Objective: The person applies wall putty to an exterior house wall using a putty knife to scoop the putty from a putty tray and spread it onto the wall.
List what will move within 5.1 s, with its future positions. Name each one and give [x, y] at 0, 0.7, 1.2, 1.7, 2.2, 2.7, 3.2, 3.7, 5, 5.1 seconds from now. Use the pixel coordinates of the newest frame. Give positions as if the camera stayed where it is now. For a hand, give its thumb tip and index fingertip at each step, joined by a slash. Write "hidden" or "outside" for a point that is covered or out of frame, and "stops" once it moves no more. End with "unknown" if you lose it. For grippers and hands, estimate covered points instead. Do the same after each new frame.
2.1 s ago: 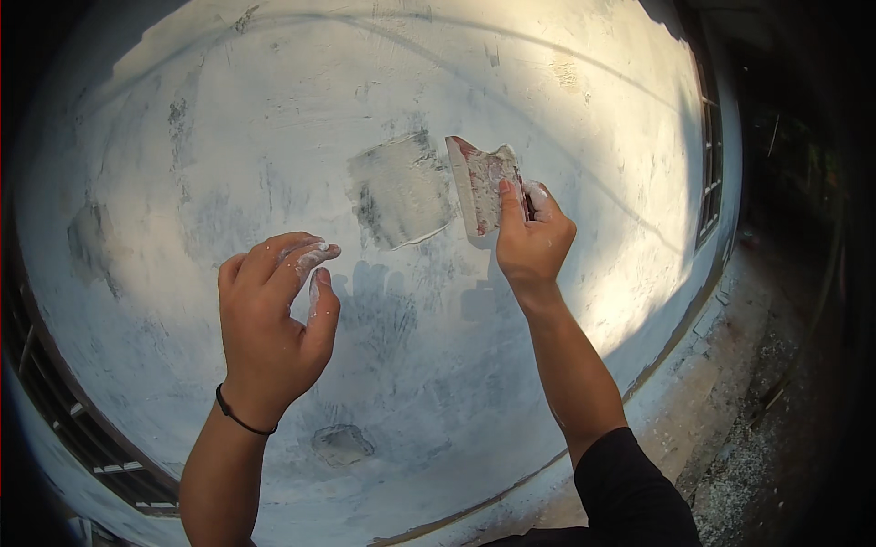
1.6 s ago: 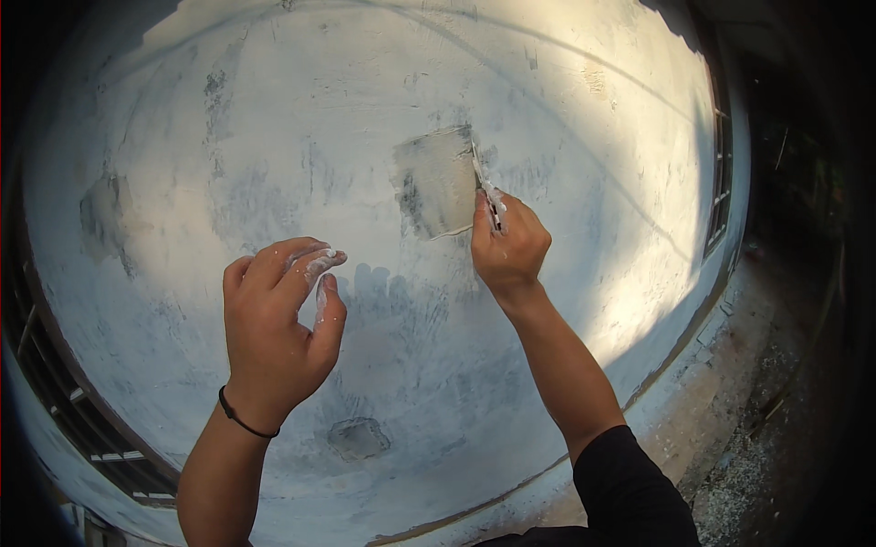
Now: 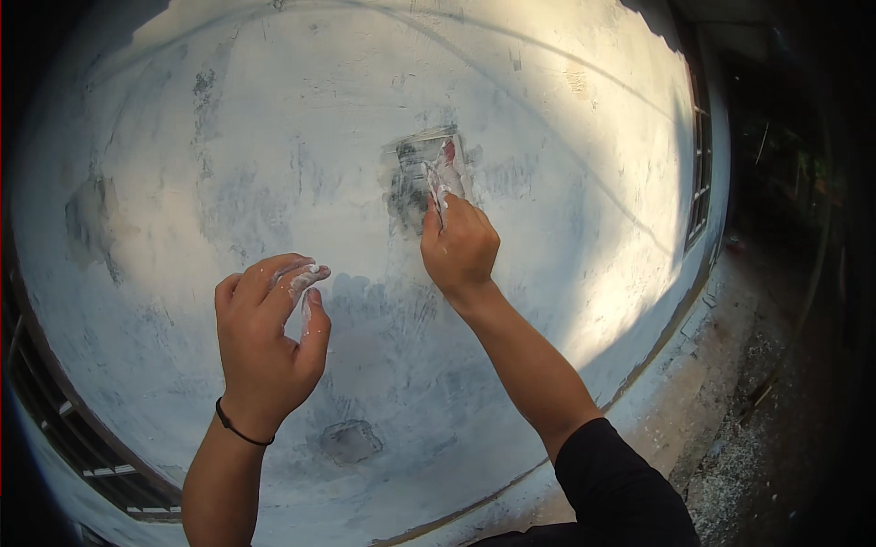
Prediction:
red putty knife: [443, 178] [448, 183] [512, 174] [381, 191] [452, 196] [521, 182] [365, 194] [452, 184] [460, 143] [453, 167]
left hand: [303, 299]/[319, 278] [340, 279]/[358, 257] [367, 272]/[377, 249] [270, 313]/[281, 287] [334, 288]/[348, 263] [348, 291]/[359, 267] [264, 315]/[276, 289] [323, 293]/[339, 271] [333, 303]/[353, 281] [349, 304]/[369, 281]
right hand: [433, 210]/[440, 199] [477, 173]/[484, 188] [537, 170]/[535, 185] [367, 226]/[371, 216] [475, 196]/[476, 212] [545, 181]/[543, 192] [348, 231]/[354, 233] [484, 181]/[488, 194] [484, 184]/[481, 168] [469, 213]/[465, 203]

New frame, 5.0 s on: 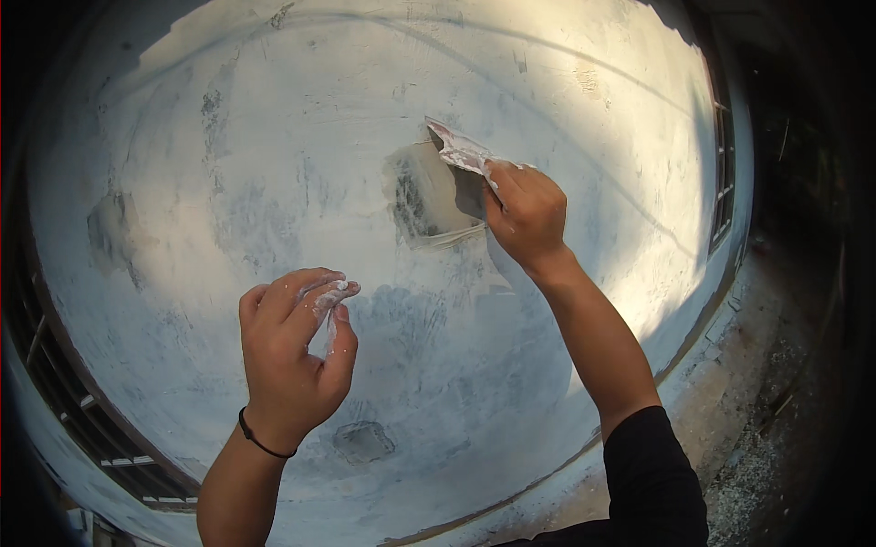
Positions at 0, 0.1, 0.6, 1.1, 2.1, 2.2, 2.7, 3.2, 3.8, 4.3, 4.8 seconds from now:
red putty knife: [461, 152] [458, 176] [459, 225] [514, 181] [442, 216] [470, 208] [549, 176] [353, 214] [533, 187] [362, 226] [506, 226]
left hand: [330, 314]/[349, 294] [346, 315]/[365, 294] [360, 304]/[379, 286] [368, 304]/[386, 289] [314, 334]/[328, 314] [337, 326]/[354, 308] [380, 281]/[392, 259] [292, 319]/[305, 292] [339, 318]/[352, 293] [297, 323]/[316, 300] [387, 304]/[407, 275]
right hand: [487, 192]/[482, 177] [475, 222]/[470, 211] [477, 238]/[483, 245] [538, 183]/[547, 200] [465, 219]/[472, 231] [497, 209]/[505, 223] [558, 184]/[558, 193] [339, 257]/[344, 247] [532, 206]/[536, 216] [341, 268]/[348, 263] [529, 230]/[529, 239]

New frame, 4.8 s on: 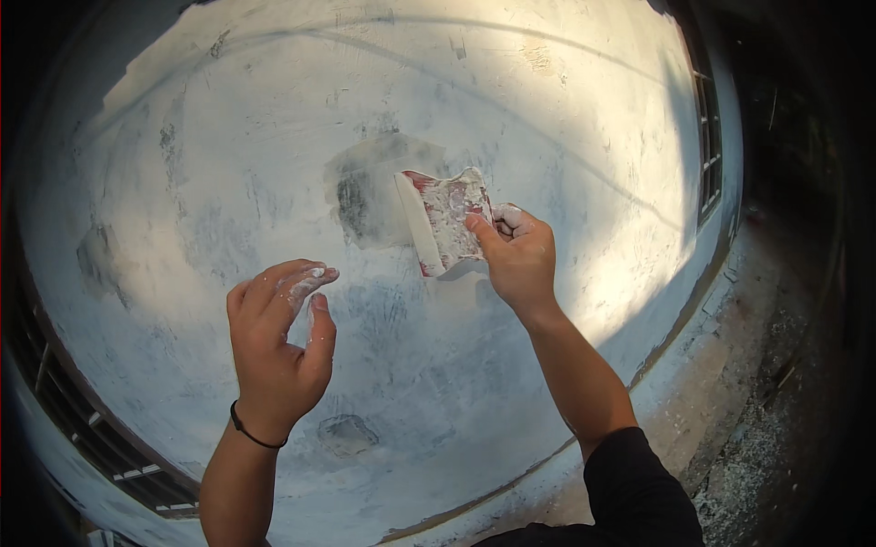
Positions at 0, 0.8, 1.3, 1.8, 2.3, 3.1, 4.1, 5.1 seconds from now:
red putty knife: [445, 217] [580, 269] [538, 195] [486, 163] [473, 187] [539, 182] [562, 195] [606, 200]
left hand: [315, 307]/[330, 278] [505, 287]/[519, 269] [466, 258]/[471, 240] [399, 239]/[410, 220] [425, 228]/[435, 208] [420, 229]/[435, 208] unknown
right hand: [469, 219]/[471, 228] [591, 257]/[593, 256] [563, 183]/[563, 180] [522, 173]/[514, 164] [496, 225]/[493, 216] [564, 201]/[563, 193] [582, 193]/[582, 197] [624, 199]/[622, 207]

